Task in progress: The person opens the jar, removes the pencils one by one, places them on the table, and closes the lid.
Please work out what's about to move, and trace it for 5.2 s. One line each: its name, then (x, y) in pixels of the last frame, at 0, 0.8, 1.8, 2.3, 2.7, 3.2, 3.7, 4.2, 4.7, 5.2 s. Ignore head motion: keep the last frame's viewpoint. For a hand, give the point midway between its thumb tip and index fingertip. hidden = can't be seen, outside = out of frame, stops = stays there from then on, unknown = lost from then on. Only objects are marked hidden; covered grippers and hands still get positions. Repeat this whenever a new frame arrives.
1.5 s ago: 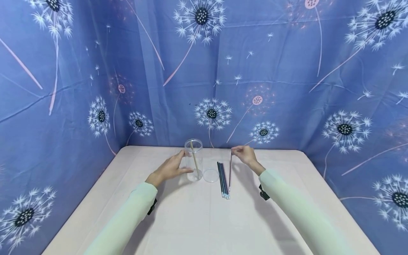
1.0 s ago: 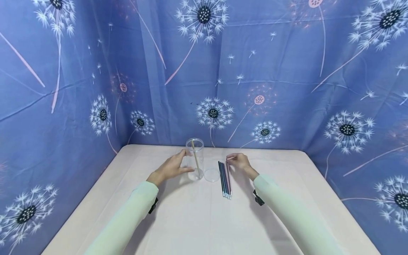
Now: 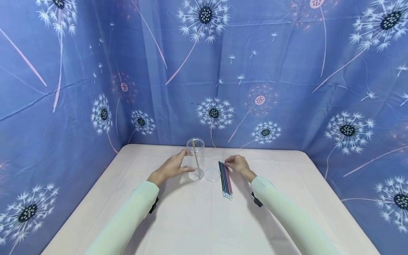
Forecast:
yellow pencil: (196, 159) (196, 159) (196, 159) (196, 159) (197, 159) (197, 159) (197, 157) (198, 149) (199, 136) (206, 122)
right hand: (227, 163) (222, 149) (204, 136) (194, 141) (194, 144) (194, 143) (196, 139) (196, 128) (200, 114) (211, 99)

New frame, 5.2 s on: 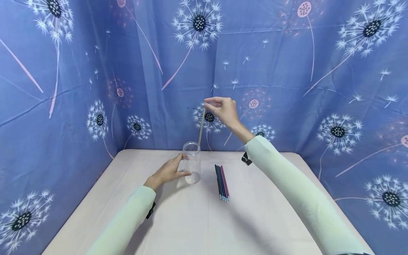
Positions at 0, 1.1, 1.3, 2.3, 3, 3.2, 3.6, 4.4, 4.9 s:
yellow pencil: (202, 125) (229, 150) (231, 156) (229, 171) (228, 180) (228, 181) (228, 182) stops
right hand: (206, 103) (231, 127) (233, 135) (231, 151) (227, 163) (226, 164) (225, 167) (209, 175) (207, 178)

